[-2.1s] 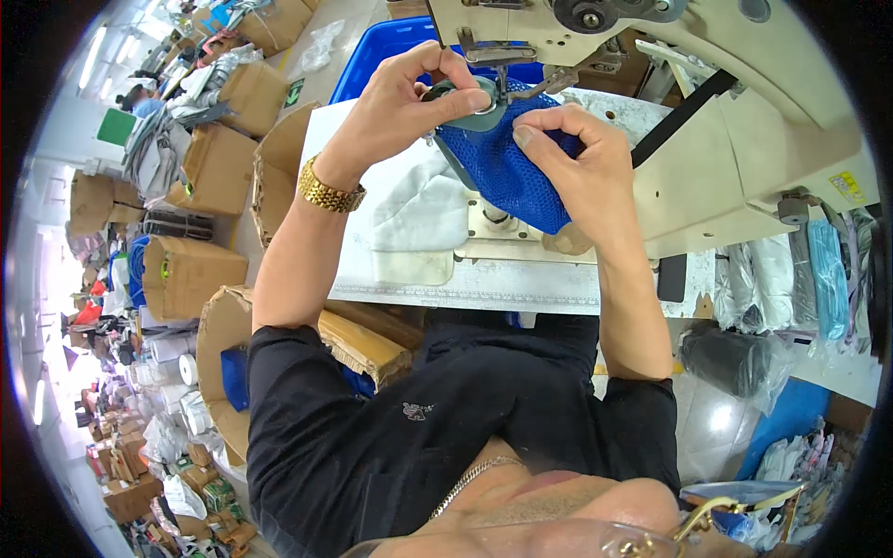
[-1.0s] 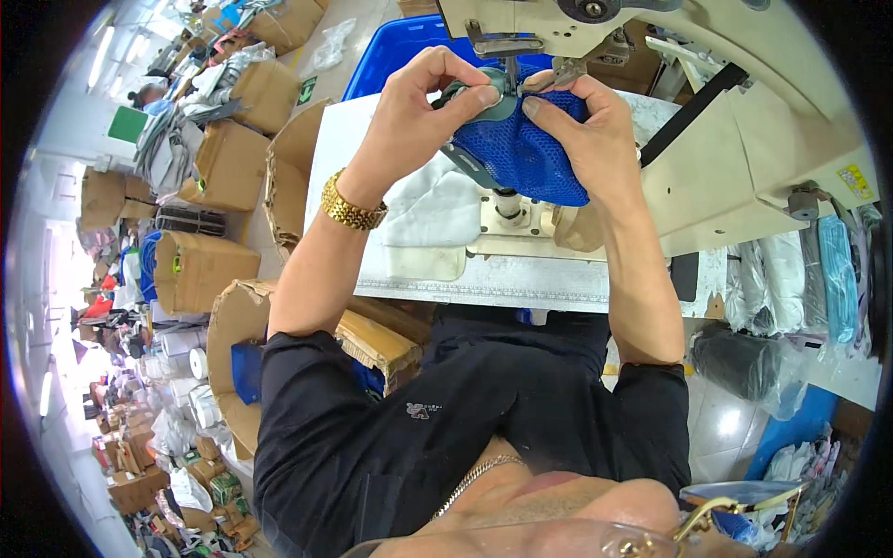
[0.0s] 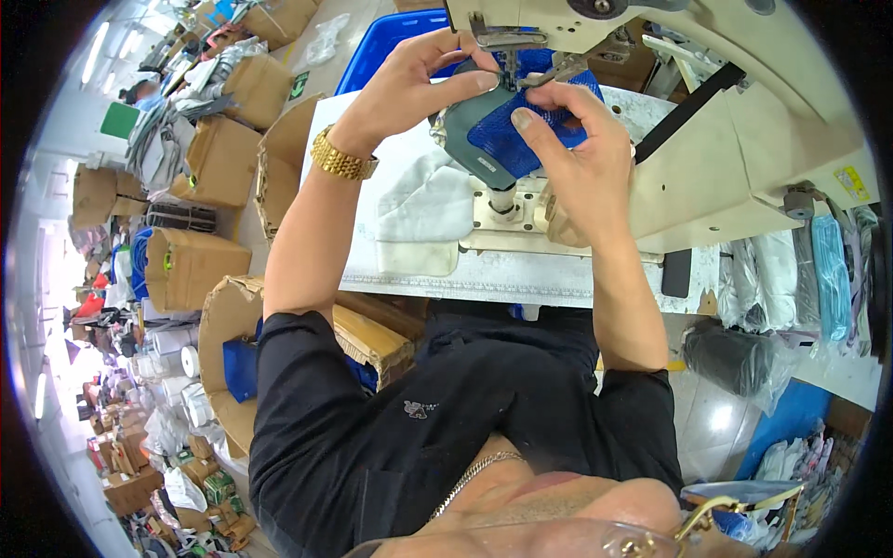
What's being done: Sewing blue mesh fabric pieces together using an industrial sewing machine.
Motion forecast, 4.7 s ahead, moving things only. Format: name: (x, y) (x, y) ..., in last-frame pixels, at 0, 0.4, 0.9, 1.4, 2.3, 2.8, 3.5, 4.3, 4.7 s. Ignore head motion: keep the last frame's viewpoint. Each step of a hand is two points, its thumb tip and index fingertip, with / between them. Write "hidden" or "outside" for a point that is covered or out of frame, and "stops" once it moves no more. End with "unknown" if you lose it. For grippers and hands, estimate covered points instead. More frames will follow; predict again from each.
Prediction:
blue mesh pouch with grey-green trim: (509, 123) (509, 125) (510, 112) (548, 116) (558, 109) (573, 109) (578, 126) (575, 134) (573, 152)
left hand: (491, 84)/(489, 71) (496, 83)/(483, 72) (487, 90)/(468, 74) (478, 131)/(499, 119) (489, 123)/(505, 108) (491, 117)/(504, 104) (485, 113)/(496, 93) (493, 122)/(499, 101) (500, 123)/(504, 102)
right hand: (524, 117)/(539, 97) (528, 103)/(532, 75) (548, 163)/(494, 164) (579, 172)/(536, 146) (574, 157)/(537, 130) (606, 159)/(581, 130) (571, 202)/(559, 166) (625, 221)/(601, 178) (589, 233)/(599, 200)

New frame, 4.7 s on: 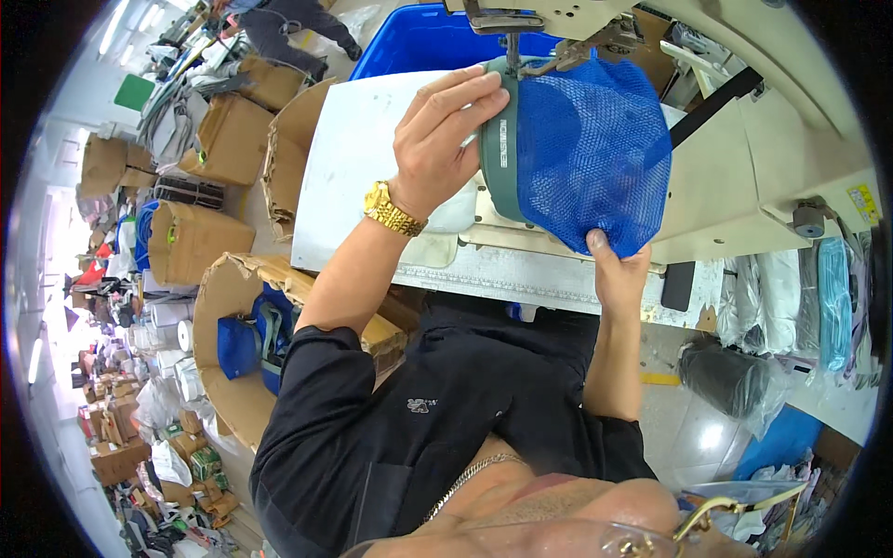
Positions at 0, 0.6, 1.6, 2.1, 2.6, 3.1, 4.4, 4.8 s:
blue mesh pouch with grey-green trim: (576, 151) (577, 150) (578, 137) (577, 130) (578, 126) (560, 138) (518, 178) (495, 172)
left hand: (502, 115)/(507, 94) (498, 111)/(507, 91) (495, 108)/(506, 90) (491, 109)/(503, 86) (495, 110)/(509, 94) (497, 107)/(513, 92) (495, 98)/(488, 80) (493, 88)/(494, 70)
right hand: (588, 235)/(601, 203) (579, 237)/(599, 201) (588, 198)/(601, 177) (584, 179)/(591, 160) (586, 157)/(595, 131) (574, 148)/(579, 118) (548, 136)/(546, 86) (533, 140)/(543, 83)

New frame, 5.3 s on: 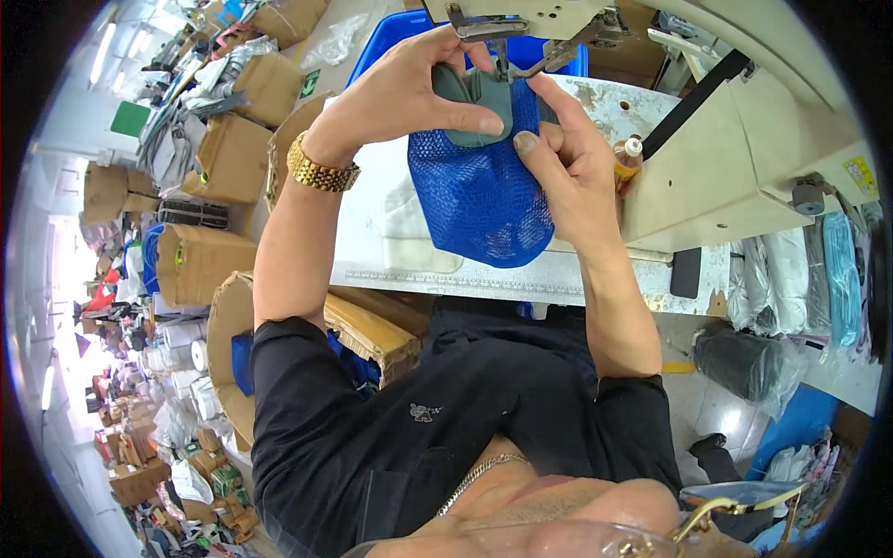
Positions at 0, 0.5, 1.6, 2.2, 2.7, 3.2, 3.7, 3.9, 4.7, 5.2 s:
blue mesh pouch with grey-green trim: (481, 167) (469, 160) (474, 153) (462, 141) (489, 127) (498, 129) (496, 129) (498, 129) (518, 121) (514, 112)
left hand: (494, 131)/(485, 69) (491, 119)/(489, 61) (494, 101)/(493, 49) (483, 86)/(496, 55) (489, 90)/(492, 65) (493, 90)/(487, 72) (492, 87)/(483, 71) (491, 87)/(478, 71) (493, 73)/(474, 70) (490, 75)/(469, 81)
right hand: (517, 140)/(529, 80) (526, 135)/(543, 84) (504, 127)/(528, 69) (479, 147)/(486, 109) (500, 151)/(509, 144) (517, 123)/(530, 92) (519, 116)/(536, 101) (524, 113)/(546, 113) (533, 108)/(539, 84) (539, 100)/(535, 72)

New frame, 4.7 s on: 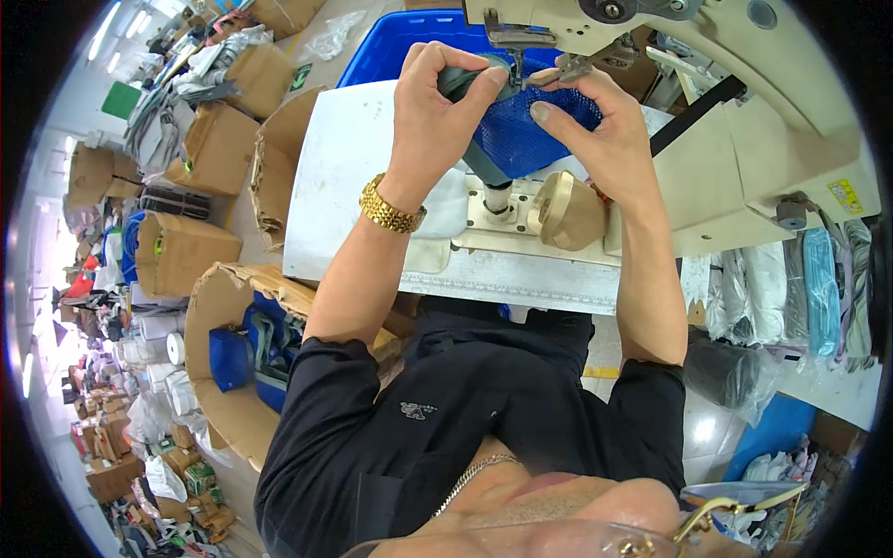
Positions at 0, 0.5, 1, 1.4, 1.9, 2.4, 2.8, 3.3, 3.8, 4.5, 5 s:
blue mesh pouch with grey-green trim: (519, 126) (517, 116) (520, 112) (553, 98) (536, 94) (531, 86) (542, 90) (511, 82) (471, 90) (479, 151) (477, 162)
left hand: (500, 78)/(480, 73) (497, 79)/(476, 83) (510, 45)/(524, 48) (553, 42)/(551, 41) (526, 37)/(523, 33) (547, 36)/(542, 46) (549, 31)/(539, 29) (510, 9)/(506, 20) (411, 57)/(420, 67) (477, 109)/(471, 90) (497, 102)/(498, 71)
right hand: (536, 114)/(543, 91) (542, 107)/(540, 80) (583, 128)/(581, 86) unknown

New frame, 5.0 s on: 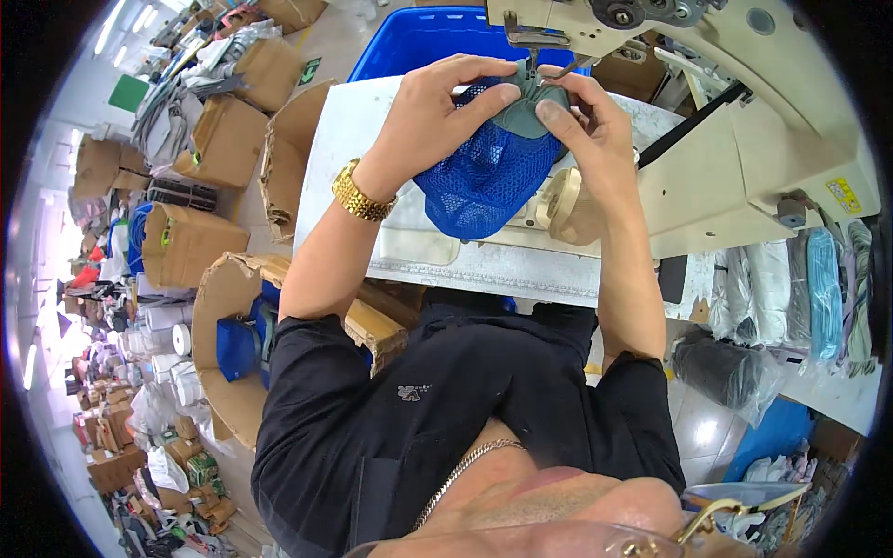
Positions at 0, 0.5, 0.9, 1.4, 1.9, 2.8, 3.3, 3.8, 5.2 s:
blue mesh pouch with grey-green trim: (491, 156) (498, 159) (508, 161) (517, 165) (523, 162) (511, 151) (500, 146) (521, 140) (517, 135)
left hand: (512, 99)/(514, 69) (519, 112)/(514, 74) (528, 131)/(516, 82) (545, 147)/(520, 76) (543, 143)/(521, 77) (532, 126)/(522, 72) (516, 121)/(517, 68) (516, 124)/(518, 94) (509, 116)/(514, 96)
right hand: (541, 102)/(543, 79) (552, 89)/(547, 90) (555, 96)/(548, 91) (557, 94)/(549, 86) (560, 85)/(545, 83) (731, 158)/(732, 118) unknown

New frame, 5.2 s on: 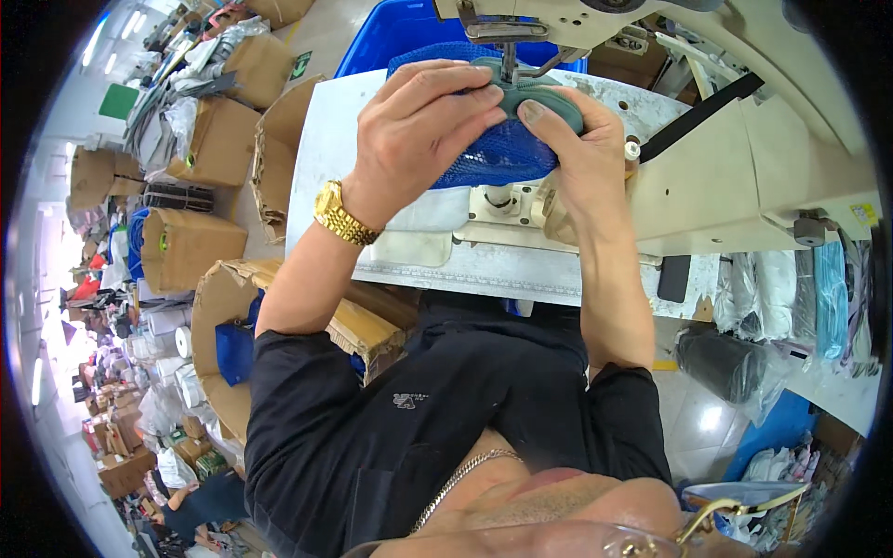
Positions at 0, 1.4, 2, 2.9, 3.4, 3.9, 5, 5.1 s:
blue mesh pouch with grey-green trim: (500, 137) (479, 131) (486, 128) (461, 127) (506, 109) (511, 95) stops
left hand: (490, 115)/(494, 94) (489, 88)/(479, 76) (486, 80)/(487, 59) (492, 67)/(518, 36) (496, 97)/(492, 79) (504, 109)/(503, 77) (499, 80)/(493, 64) (500, 80)/(493, 65)
right hand: (521, 109)/(516, 96) (521, 101)/(515, 83) (756, 162)/(770, 125) (857, 203)/(856, 188) (585, 92)/(581, 85) (491, 148)/(499, 155) (486, 114)/(501, 139) (487, 113)/(502, 139)

